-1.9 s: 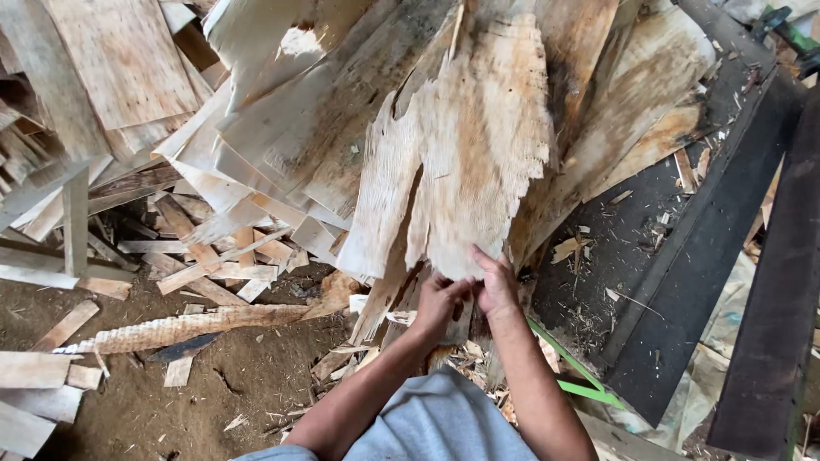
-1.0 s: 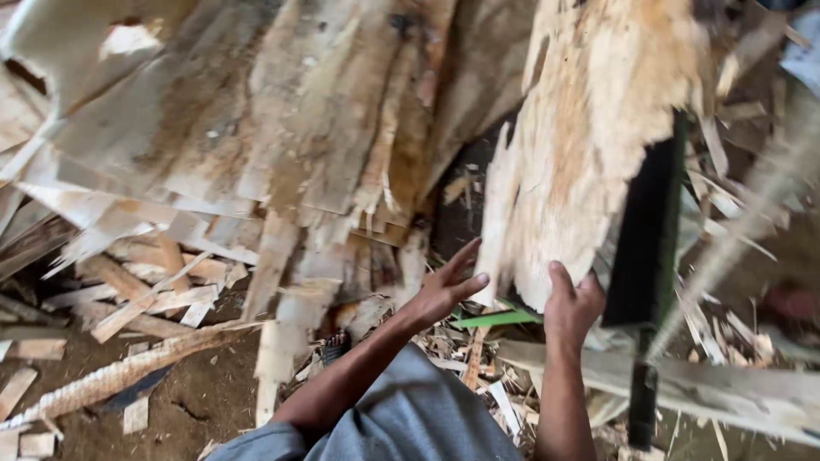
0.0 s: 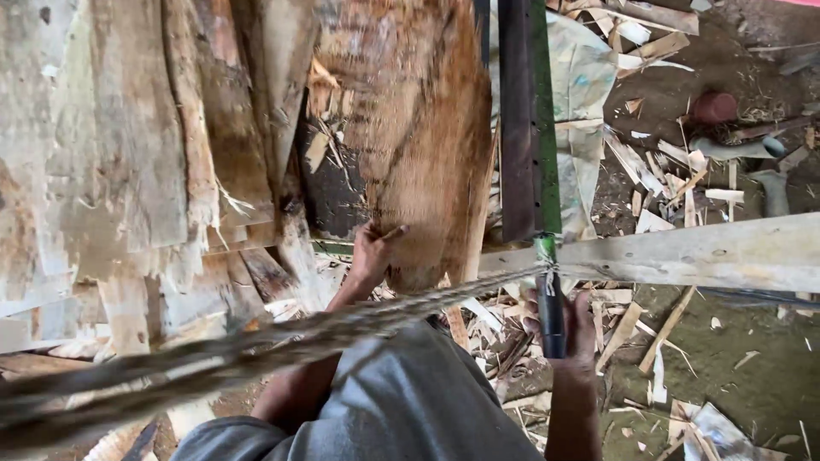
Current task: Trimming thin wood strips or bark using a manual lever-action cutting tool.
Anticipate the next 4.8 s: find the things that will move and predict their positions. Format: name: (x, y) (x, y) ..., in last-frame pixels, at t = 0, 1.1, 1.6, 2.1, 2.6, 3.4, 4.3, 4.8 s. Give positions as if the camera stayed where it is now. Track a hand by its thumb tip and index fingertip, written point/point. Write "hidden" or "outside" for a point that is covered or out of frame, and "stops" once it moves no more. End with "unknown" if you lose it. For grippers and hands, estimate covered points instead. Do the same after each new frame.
wide pale wood veneer sheet: (423, 128) (446, 105) (457, 103) (420, 92) (384, 106) (385, 101) (426, 101) (452, 116)
green cutter lever with blade and black handle: (528, 122) (546, 88) (537, 97) (565, 84) (531, 86) (582, 98) (629, 103) (594, 99)
left hand: (404, 229)/(402, 233) (436, 178)/(435, 169) (438, 171)/(437, 161) (396, 172)/(399, 164) (392, 200)/(349, 171) (396, 237)/(386, 195) (374, 204)/(376, 201) (412, 202)/(409, 171)
right hand: (586, 291)/(541, 281) (513, 287)/(524, 272) (493, 289)/(510, 269) (499, 290)/(512, 282) (501, 293)/(515, 287) (506, 291)/(518, 285) (516, 285)/(526, 279) (530, 289)/(537, 278)

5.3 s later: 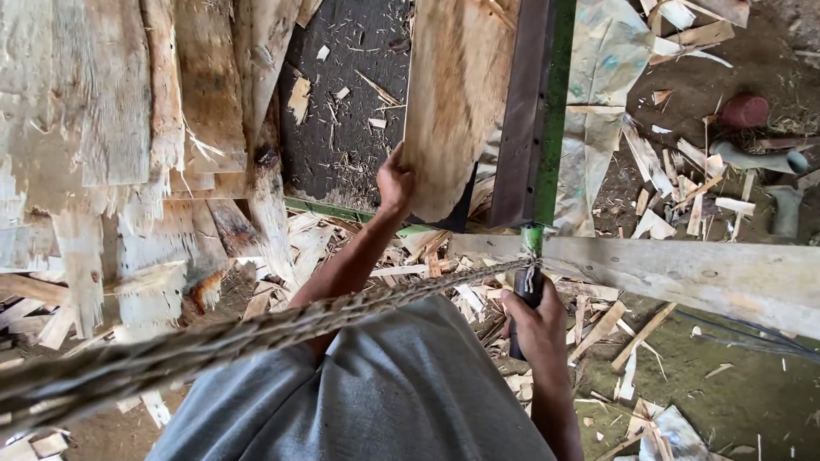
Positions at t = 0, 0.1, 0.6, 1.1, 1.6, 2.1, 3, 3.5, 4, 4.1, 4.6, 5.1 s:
wide pale wood veneer sheet: (455, 90) (454, 85) (455, 82) (456, 84) (446, 80) (367, 178) (302, 122) (338, 114) (347, 124) (344, 118) (351, 96) (422, 160)
green cutter lever with blade and black handle: (536, 115) (532, 117) (529, 125) (553, 126) (522, 113) (532, 121) (537, 142) (526, 145) (541, 151) (516, 145) (552, 140) (544, 140)
left hand: (406, 171)/(404, 138) (406, 170)/(406, 133) (408, 161)/(407, 126) (406, 154)/(402, 128) (390, 161)/(393, 130) (248, 146)/(253, 142) (349, 174)/(350, 172) (352, 149)/(346, 153) (353, 151)/(346, 152) (349, 158)/(354, 161) (334, 133)/(330, 127) (395, 168)/(390, 166)
right hand: (504, 293)/(514, 276) (503, 292)/(513, 277) (498, 286)/(510, 282) (530, 295)/(544, 286) (479, 294)/(490, 297) (500, 291)/(511, 292) (501, 297)/(516, 290) (495, 299)/(510, 287) (510, 313)/(542, 287) (472, 294)/(489, 281) (520, 308)/(520, 308) (445, 281)/(458, 281)

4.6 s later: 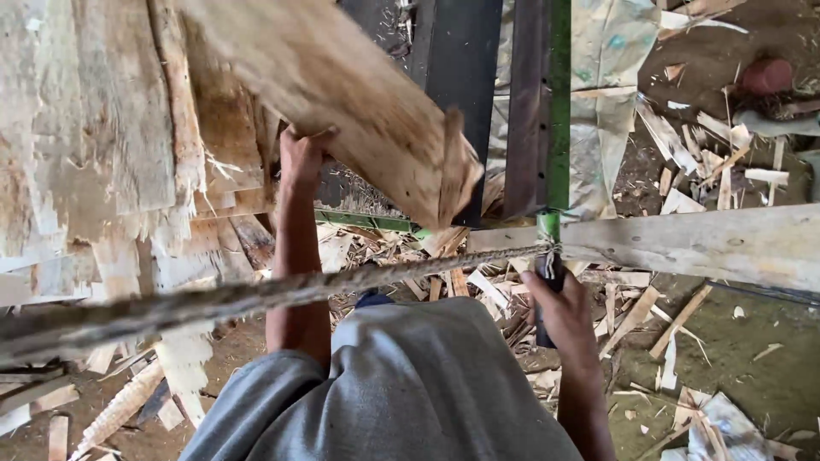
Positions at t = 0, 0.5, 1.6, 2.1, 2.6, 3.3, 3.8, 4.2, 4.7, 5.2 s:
wide pale wood veneer sheet: (340, 90) (421, 146) (434, 107) (452, 94) (456, 89) (455, 96) (451, 98) (459, 91) stops
green cutter lever with blade and black handle: (539, 105) (535, 109) (535, 109) (526, 99) (520, 96) (521, 103) (520, 109) (523, 107) (527, 99) (506, 112)
left hand: (328, 127)/(324, 122) (392, 156)/(388, 156) (408, 121)/(402, 100) (406, 121)/(407, 89) (418, 110)/(414, 85) (411, 100)/(410, 87) (413, 118)/(412, 88) (414, 111)/(408, 79) (548, 281)/(562, 259) (521, 300)/(520, 280)
right hand: (526, 275)/(528, 277) (454, 262)/(467, 261) (551, 242)/(536, 234) (511, 259)/(521, 246) (503, 259)/(512, 257) (505, 259)/(516, 255) (506, 258)/(517, 250) (507, 257)/(517, 249) (515, 284)/(530, 259) (526, 265)/(530, 250)

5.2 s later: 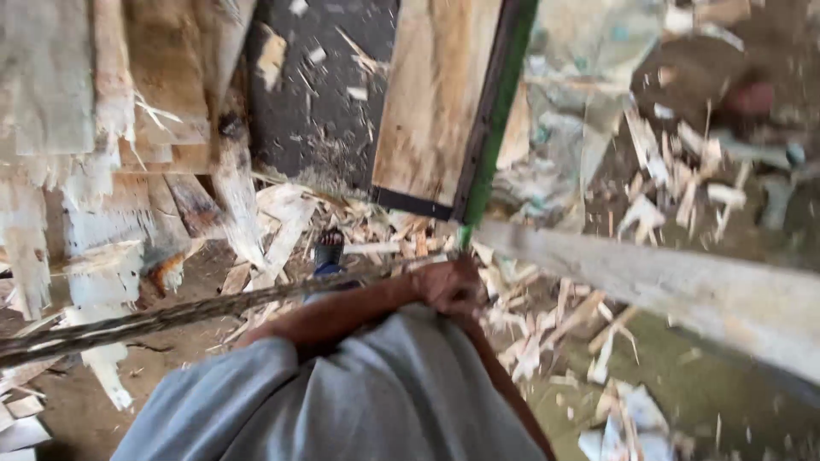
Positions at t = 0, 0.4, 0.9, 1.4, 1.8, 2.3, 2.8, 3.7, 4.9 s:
wide pale wood veneer sheet: (436, 87) (427, 77) (355, 108) (341, 120) (266, 98) (297, 73) (309, 76) (251, 177) hidden
green cutter lever with blade and black handle: (495, 113) (499, 96) (489, 104) (498, 108) (497, 119) (514, 133) (485, 128) outside outside
left hand: (482, 318)/(484, 295) (393, 170)/(364, 138) (281, 137)/(288, 129) (310, 174)/(330, 189) (220, 136)/(200, 148) (225, 78)/(230, 77) (251, 77)/(249, 81) (213, 127)/(215, 114) (95, 245)/(57, 225)
right hand: (492, 281)/(499, 265) (450, 289)/(465, 275) (455, 296)/(472, 276) (459, 295)/(478, 276) (456, 295)/(484, 265) (477, 304)/(498, 282) (432, 282)/(451, 274) (383, 270)/(386, 258) (121, 246)/(118, 225)

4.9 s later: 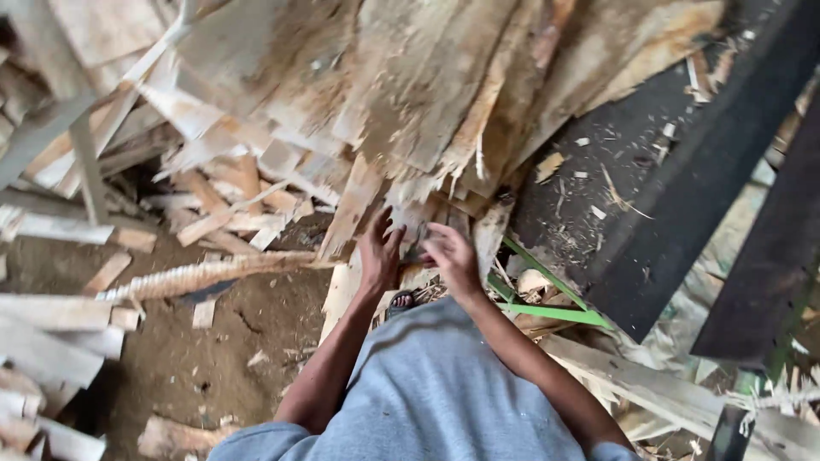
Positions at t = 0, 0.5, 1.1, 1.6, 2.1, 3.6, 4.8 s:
green cutter lever with blade and black handle: (779, 230) (779, 230) (779, 230) (779, 230) (779, 230) (779, 230) (747, 269)
narrow forked veneer strip with dark knot: (451, 70) (451, 70) (451, 70) (517, 72) (528, 105) (663, 237) (671, 220)
left hand: (400, 230)/(384, 203) (442, 160)/(413, 125) (418, 141)/(413, 125) (470, 195)/(460, 134) (483, 277)/(483, 227) (548, 357)/(547, 344) (588, 289)/(585, 280)
right hand: (428, 243)/(427, 228) (483, 266)/(483, 257) (491, 250)/(491, 241) (515, 199)/(505, 192) (475, 212)/(511, 195) (598, 376)/(607, 374) (629, 401)/(647, 393)

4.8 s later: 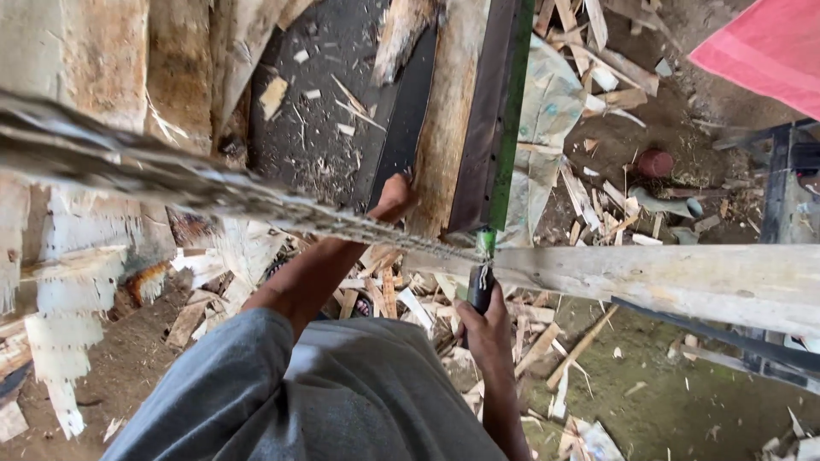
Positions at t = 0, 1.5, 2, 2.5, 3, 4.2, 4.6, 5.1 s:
green cutter lever with blade and black handle: (495, 115) (479, 134) (484, 149) (491, 101) stops
narrow forked veneer strip with dark knot: (448, 90) (441, 106) (425, 114) (424, 91) (431, 87) (389, 103) (390, 100) (378, 99)
left hand: (416, 196)/(411, 188) (415, 186)/(410, 186) (399, 187)/(394, 188) (373, 213)/(369, 225) (436, 204)/(415, 151) (355, 219)/(347, 199) (349, 210)/(350, 196) (337, 212)/(329, 191)
right hand: (456, 299)/(476, 277) (442, 289)/(456, 282) (453, 290)/(469, 279) (394, 282)/(398, 259) (402, 284)/(412, 256) (482, 283)/(499, 265) (463, 280)/(478, 260) (464, 285)/(480, 265)

